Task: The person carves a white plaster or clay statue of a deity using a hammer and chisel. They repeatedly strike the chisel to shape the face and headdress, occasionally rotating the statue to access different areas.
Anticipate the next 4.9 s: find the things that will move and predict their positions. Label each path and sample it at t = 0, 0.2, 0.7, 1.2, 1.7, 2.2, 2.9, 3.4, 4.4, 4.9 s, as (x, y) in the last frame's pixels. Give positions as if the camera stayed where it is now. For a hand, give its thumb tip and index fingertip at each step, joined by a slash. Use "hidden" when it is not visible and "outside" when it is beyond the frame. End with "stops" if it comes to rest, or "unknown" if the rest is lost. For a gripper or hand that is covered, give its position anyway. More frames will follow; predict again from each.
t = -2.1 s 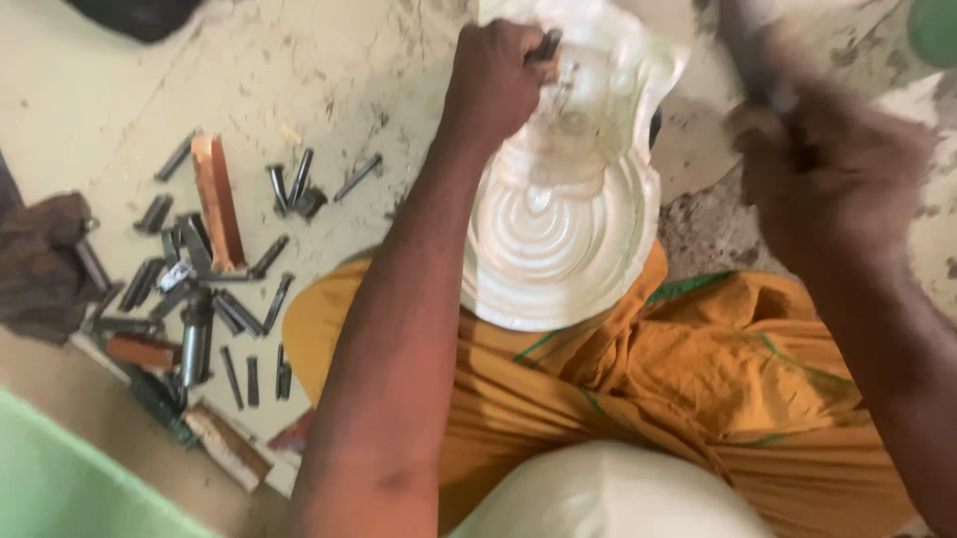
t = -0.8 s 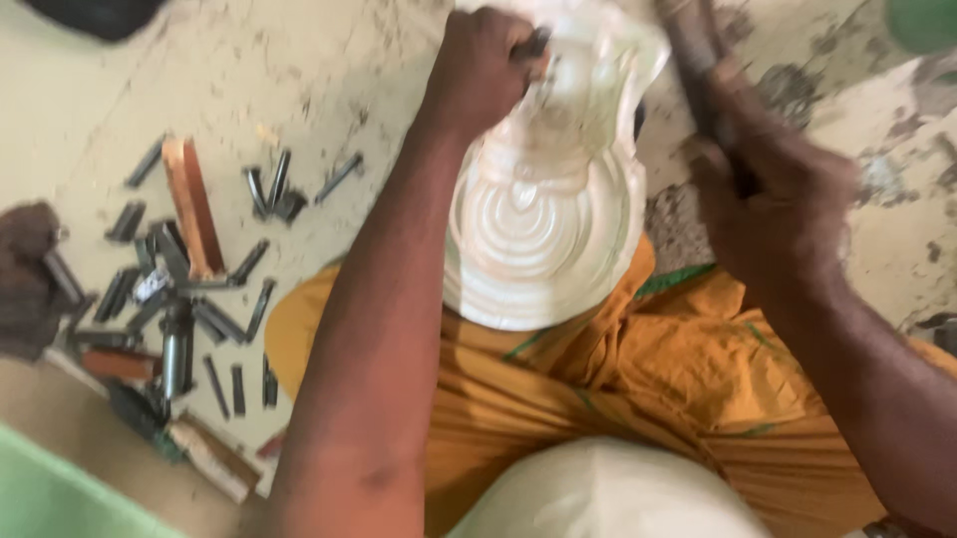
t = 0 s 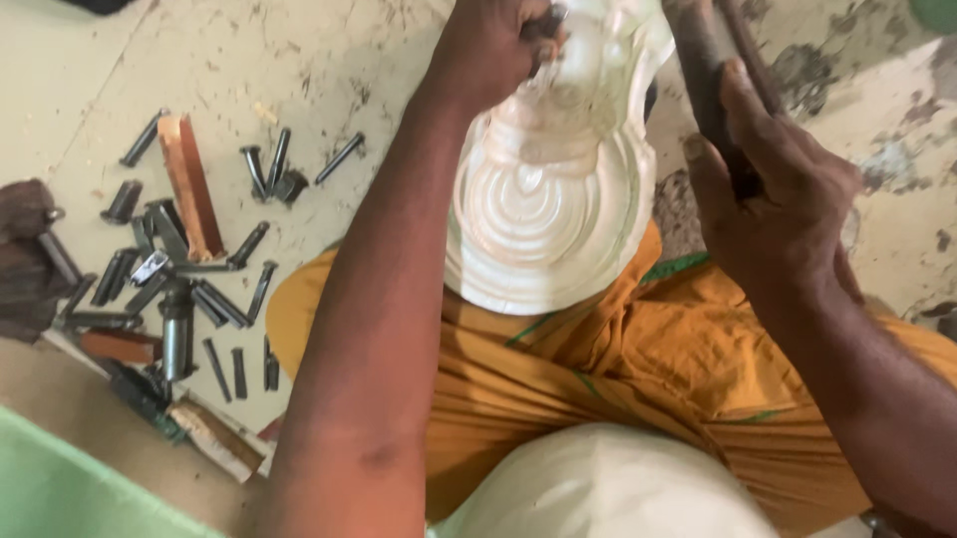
wooden-handled hammer: (709, 82) (704, 81) (711, 95) (719, 92) (693, 108) (758, 118) (648, 125) (644, 131) (640, 122) (689, 124)
small steel chisel: (544, 33) (536, 50) (540, 53) (544, 29) (549, 61) (553, 58) (543, 74) (543, 72) (539, 60) (533, 60)
left hand: (547, 48)/(532, 44) (548, 53)/(536, 58) (542, 51)/(538, 53) (551, 41)/(557, 51) (557, 50)/(554, 63) (552, 66)/(547, 70) (556, 58)/(557, 61) (548, 56)/(554, 58) (548, 51)/(544, 53) (558, 58)/(534, 52)
right hand: (686, 155)/(698, 100) (691, 147)/(696, 95) (687, 156)/(695, 110) (695, 163)/(723, 114) (706, 175)/(730, 122) (714, 171)/(710, 143) (682, 193)/(701, 148) (670, 198)/(691, 155) (672, 187)/(688, 139) (698, 180)/(718, 138)

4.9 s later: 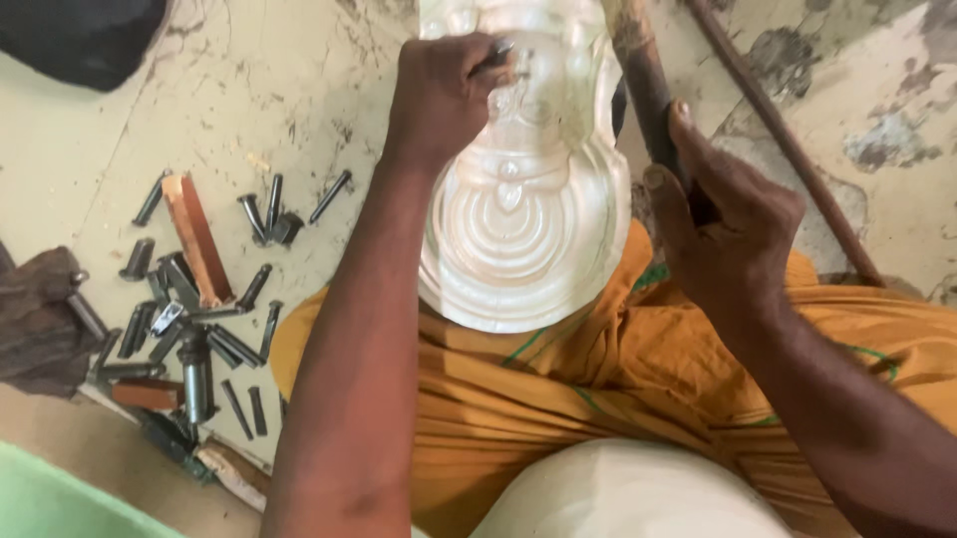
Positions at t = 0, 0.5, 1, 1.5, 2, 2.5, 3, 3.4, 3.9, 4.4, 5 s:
wooden-handled hammer: (652, 102) (727, 86) (681, 86) (622, 85) (609, 82) (608, 87) (610, 97) (664, 92) (669, 96) (668, 97) (635, 92)
small steel chisel: (495, 57) (501, 52) (496, 47) (490, 60) (488, 54) (500, 51) (501, 58) (504, 57) (510, 60) (514, 58) (522, 50)
left hand: (520, 51)/(495, 49) (507, 58)/(501, 48) (508, 48)/(486, 48) (512, 53)/(497, 52) (497, 42)/(492, 48) (501, 40)/(491, 48) (502, 46)/(497, 49) (505, 48)/(508, 52) (513, 54)/(510, 58) (523, 58)/(516, 63) (525, 52)/(511, 65)
right hand: (670, 158)/(683, 112) (681, 138)/(686, 85) (668, 137)/(672, 85) (658, 126)/(655, 76) (653, 126)/(651, 79) (645, 139)/(651, 90) (652, 147)/(653, 106) (657, 137)/(663, 91) (661, 145)/(670, 92) (656, 152)/(660, 105) (663, 145)/(673, 95)

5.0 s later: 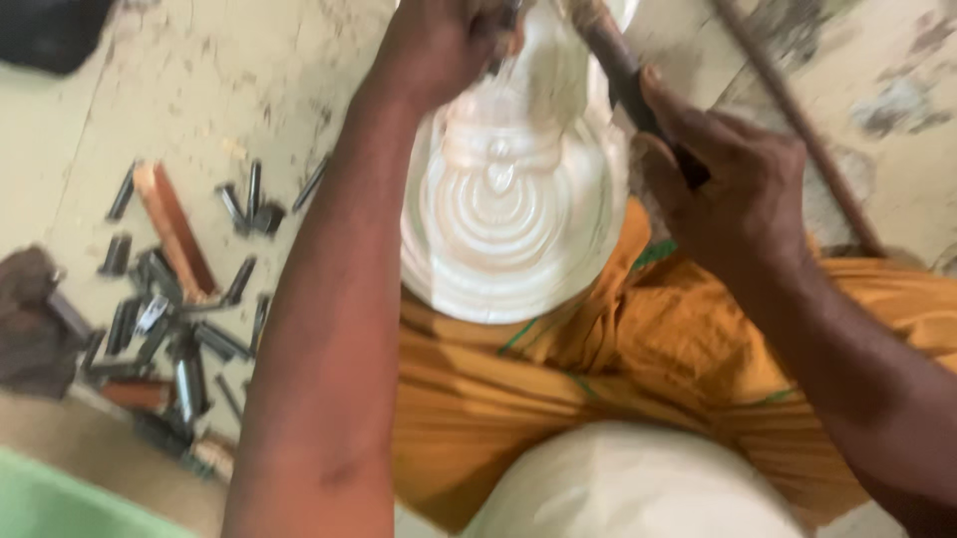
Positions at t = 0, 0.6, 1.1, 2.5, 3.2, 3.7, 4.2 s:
white embossed deity face statue: (513, 134) (513, 134) (462, 172) (374, 113) (399, 99) (469, 57) (480, 71)
wooden-handled hammer: (625, 78) (716, 2) outside outside (623, 73) (664, 158) (744, 121)
small steel chisel: (504, 33) (267, 271) (360, 295) (175, 237) (323, 93) outside (478, 68)
left hand: (508, 35)/(492, 49) (296, 247)/(296, 251) (390, 294)/(380, 299) (240, 252)/(226, 221) (326, 109)/(328, 83) (408, 3)/(419, 4) (493, 76)/(478, 78)
right hand: (654, 133)/(665, 80) (662, 16)/(685, 1) (538, 26)/outside (517, 33)/outside (580, 152)/(605, 114) (609, 205)/(631, 189) (746, 194)/(768, 119)

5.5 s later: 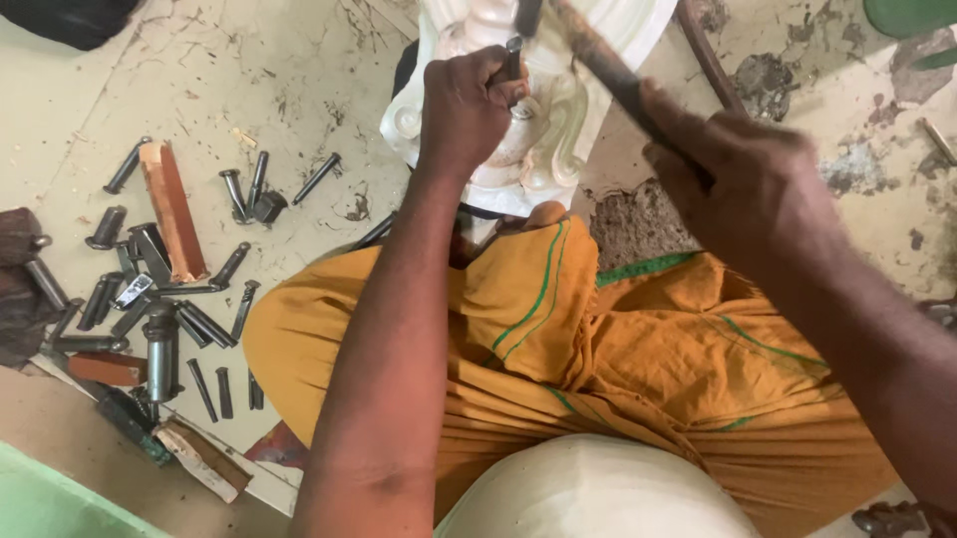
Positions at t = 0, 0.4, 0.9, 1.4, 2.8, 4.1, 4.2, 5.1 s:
wooden-handled hammer: (628, 90) (695, 85) (701, 89) (687, 91) (648, 74) (622, 73) (592, 103) (620, 111)
small steel chisel: (513, 66) (525, 59) (530, 63) (530, 60) (520, 63) (535, 67) (533, 59) (526, 82)
left hand: (532, 76)/(524, 72) (528, 79)/(523, 73) (534, 74)/(528, 70) (529, 67)/(527, 66) (534, 74)/(511, 49) (538, 70)/(537, 65) (541, 71)/(538, 66) (535, 85)/(519, 63)
right hand: (672, 138)/(665, 87) (668, 140)/(673, 81) (682, 135)/(684, 88) (670, 136)/(671, 89) (610, 110)/(612, 46) (608, 120)/(612, 71) (607, 129)/(609, 89) (613, 160)/(617, 110)

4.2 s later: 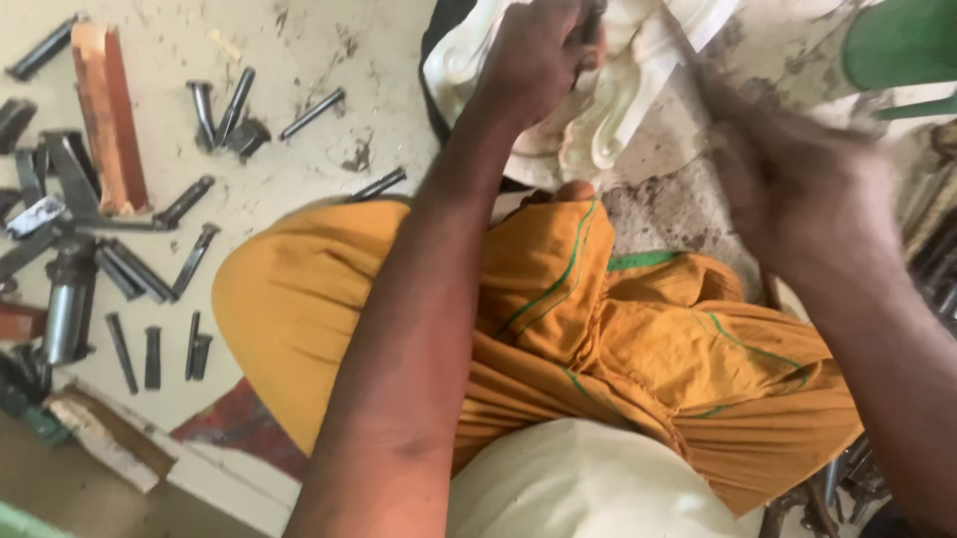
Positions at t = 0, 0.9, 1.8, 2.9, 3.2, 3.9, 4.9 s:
wooden-handled hammer: (715, 90) (730, 104) (758, 176) (794, 167) (793, 157) (705, 141) (709, 153)
small steel chisel: (589, 30) (575, 54) (620, 16) (624, 42) (633, 35) (608, 57) (608, 57)
left hand: (596, 46)/(593, 40) (579, 60)/(575, 31) (625, 29)/(625, 3) (623, 51)/(632, 29) (613, 57)/(631, 33) (623, 51)/(629, 32) (622, 52)/(627, 36)
right hand: (734, 121)/(734, 77) (710, 156)/(724, 103) (736, 244)/(788, 185) (739, 209)/(794, 158) (739, 205)/(793, 161) (700, 209)/(734, 160) (708, 214)/(756, 164)

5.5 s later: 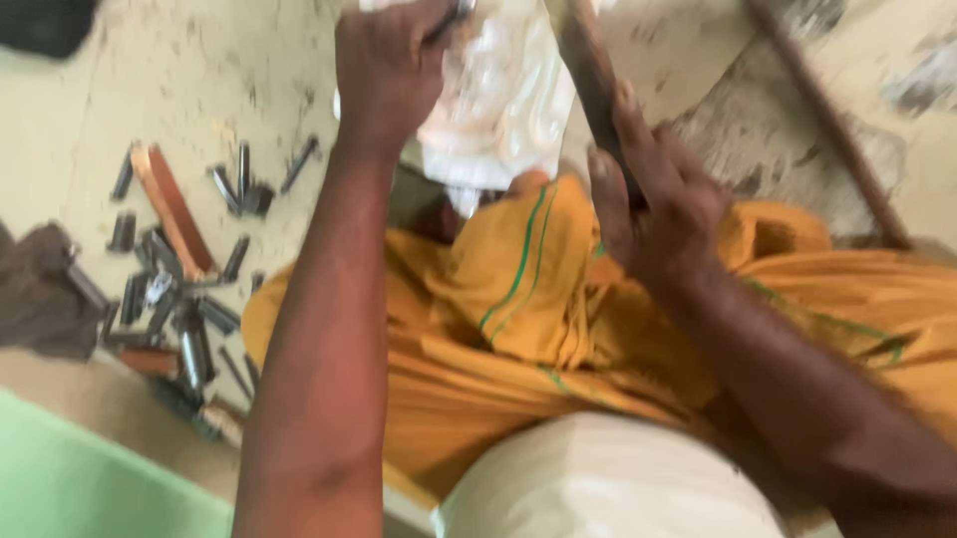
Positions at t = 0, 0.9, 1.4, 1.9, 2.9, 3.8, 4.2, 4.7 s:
wooden-handled hammer: (594, 87) (585, 84) (547, 69) (529, 69) (536, 62) (534, 59) (492, 70) (703, 83)
small steel chisel: (449, 21) (425, 36) (417, 33) (417, 35) (408, 25) (416, 30) (408, 32) (187, 64)
left hand: (447, 37)/(441, 13) (431, 34)/(423, 26) (428, 24)/(418, 17) (428, 29)/(423, 29) (418, 19)/(412, 27) (424, 29)/(410, 24) (426, 19)/(423, 28) (234, 36)/(244, 32)
right hand: (591, 162)/(604, 100) (576, 146)/(585, 77) (565, 137)/(560, 74) (559, 132)/(550, 67) (563, 113)/(566, 49) (539, 108)/(534, 38) (548, 125)/(531, 62) (645, 109)/(670, 69)

